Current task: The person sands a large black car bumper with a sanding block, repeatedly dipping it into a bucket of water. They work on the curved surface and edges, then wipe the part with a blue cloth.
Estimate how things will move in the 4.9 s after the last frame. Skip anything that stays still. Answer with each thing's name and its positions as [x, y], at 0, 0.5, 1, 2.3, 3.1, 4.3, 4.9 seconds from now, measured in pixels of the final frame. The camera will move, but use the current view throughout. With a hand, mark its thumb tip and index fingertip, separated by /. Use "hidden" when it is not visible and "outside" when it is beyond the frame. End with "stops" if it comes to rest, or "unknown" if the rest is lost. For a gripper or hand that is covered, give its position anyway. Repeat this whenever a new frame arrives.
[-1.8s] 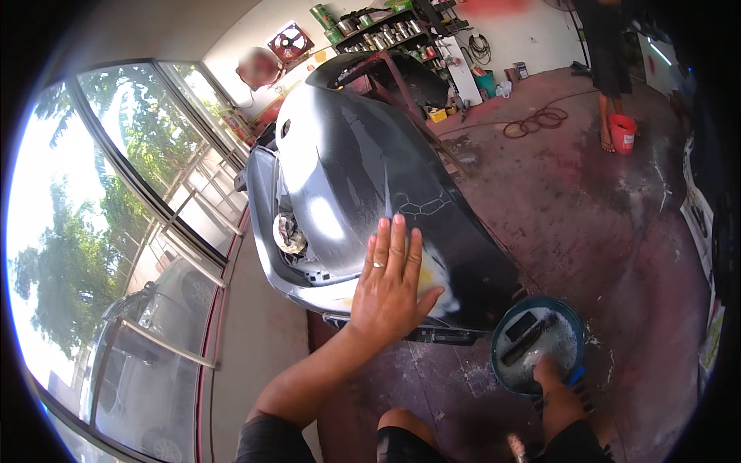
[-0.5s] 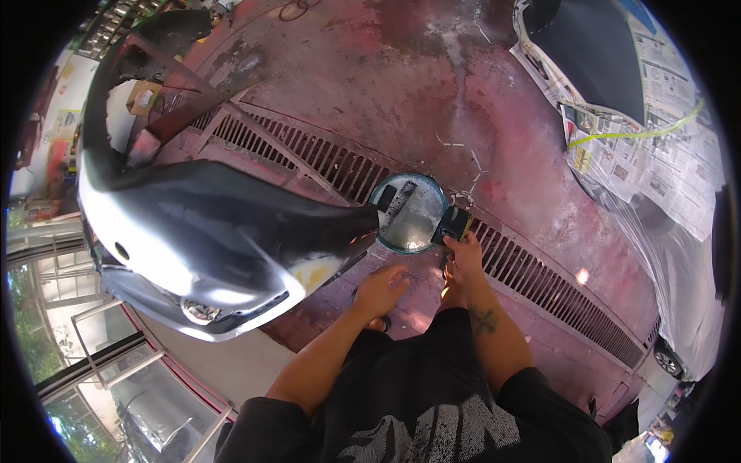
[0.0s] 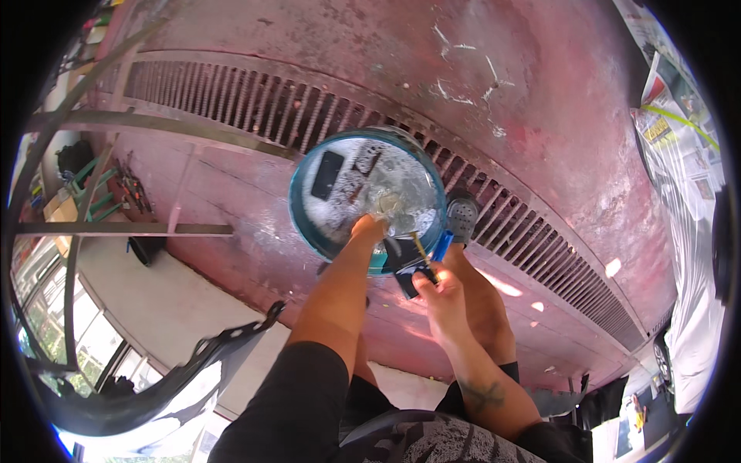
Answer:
blue cloth: hidden [374, 214] [379, 267] [330, 342] [323, 343] [297, 395] outside
black and yellow sanding block: [409, 263] [432, 243] [412, 236] [406, 276] [424, 275] [417, 231] hidden
left hand: [383, 224]/[377, 221] [379, 215]/[366, 214] [398, 313]/[384, 308] [336, 381]/[321, 391] [334, 396]/[326, 405] [295, 413]/[271, 433] outside
right hand: [414, 276]/[414, 268] [425, 265]/[440, 265] [422, 248]/[415, 233] [410, 229]/[399, 240] [400, 235]/[411, 204] [419, 208]/[436, 198] [386, 371]/[352, 338]

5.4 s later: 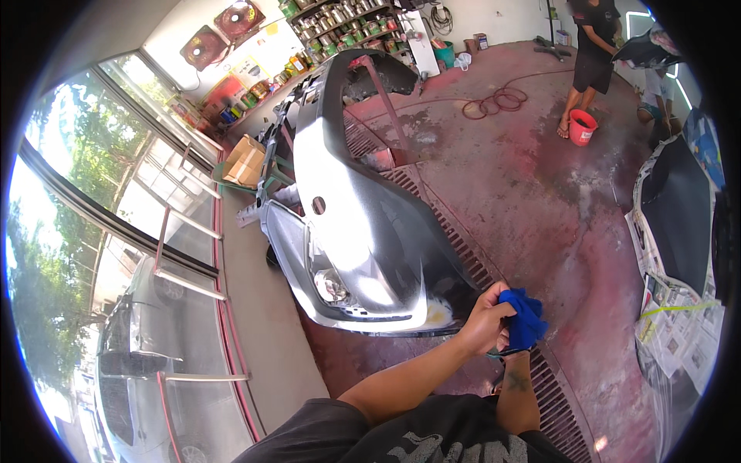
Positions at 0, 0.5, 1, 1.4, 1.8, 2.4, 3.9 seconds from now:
blue cloth: [523, 319] [528, 325] [434, 269] [357, 231] [350, 185] [315, 131] [301, 135]
black and yellow sanding block: hidden hidden hidden hidden hidden [353, 155] [341, 185]
left hand: [516, 309]/[512, 300] [517, 315]/[523, 295] [429, 265]/[441, 249] [355, 228]/[362, 210] [358, 184]/[352, 168] [311, 131]/[316, 116] [307, 138]/[286, 135]
right hand: [514, 304]/[511, 293] [527, 302]/[527, 295] [445, 216]/[481, 199] [388, 237]/[403, 224] [399, 223]/[406, 219] [355, 157]/[367, 152] [350, 201]/[345, 167]

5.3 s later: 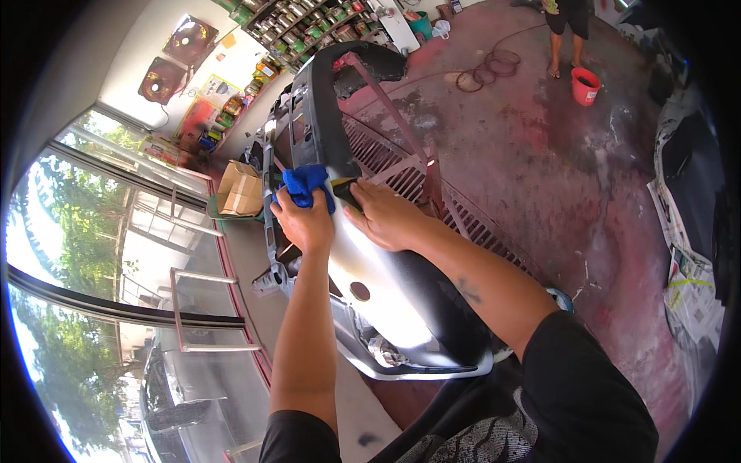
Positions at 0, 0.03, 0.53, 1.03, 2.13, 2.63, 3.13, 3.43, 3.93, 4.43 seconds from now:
black and yellow sanding block: [348, 194] [353, 213] [367, 230] [343, 193] [357, 249] [374, 259] [353, 201] [350, 212] [336, 143] [323, 123]
left hand: [315, 191]/[288, 190] [311, 194]/[284, 194] [315, 191]/[287, 190] [313, 192]/[288, 186] [305, 203]/[280, 196] [305, 201]/[281, 193] [307, 194]/[282, 188] [307, 199]/[283, 192] [311, 196]/[287, 189] [316, 193]/[295, 187]
right hand: [349, 219]/[361, 186] [351, 233]/[362, 198] [361, 245]/[369, 212] [345, 215]/[352, 182] [359, 261]/[360, 220] [381, 275]/[377, 234] [357, 234]/[366, 202] [351, 230]/[363, 201] [326, 161]/[341, 142] [319, 142]/[333, 123]

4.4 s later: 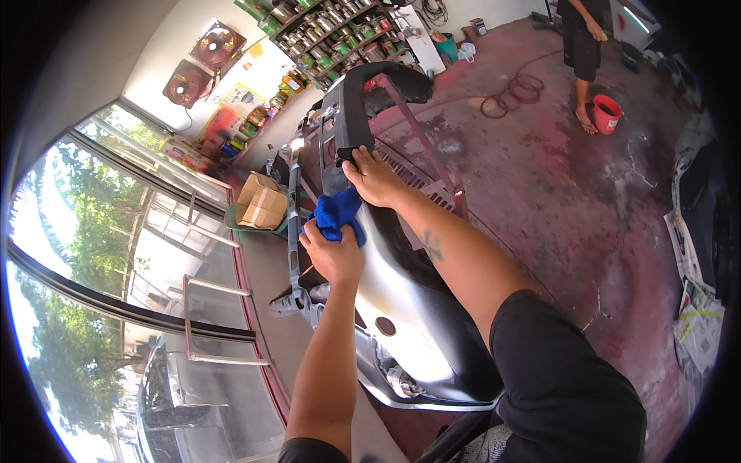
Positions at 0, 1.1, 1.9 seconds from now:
blue cloth: [338, 213] [326, 224] [445, 301]
black and yellow sanding block: [347, 157] [424, 314] hidden
left hand: [339, 230]/[318, 222] [330, 231]/[306, 227] [457, 335]/[462, 314]
right hand: [344, 177]/[357, 157] [435, 339]/[438, 295] [508, 342]/[515, 318]

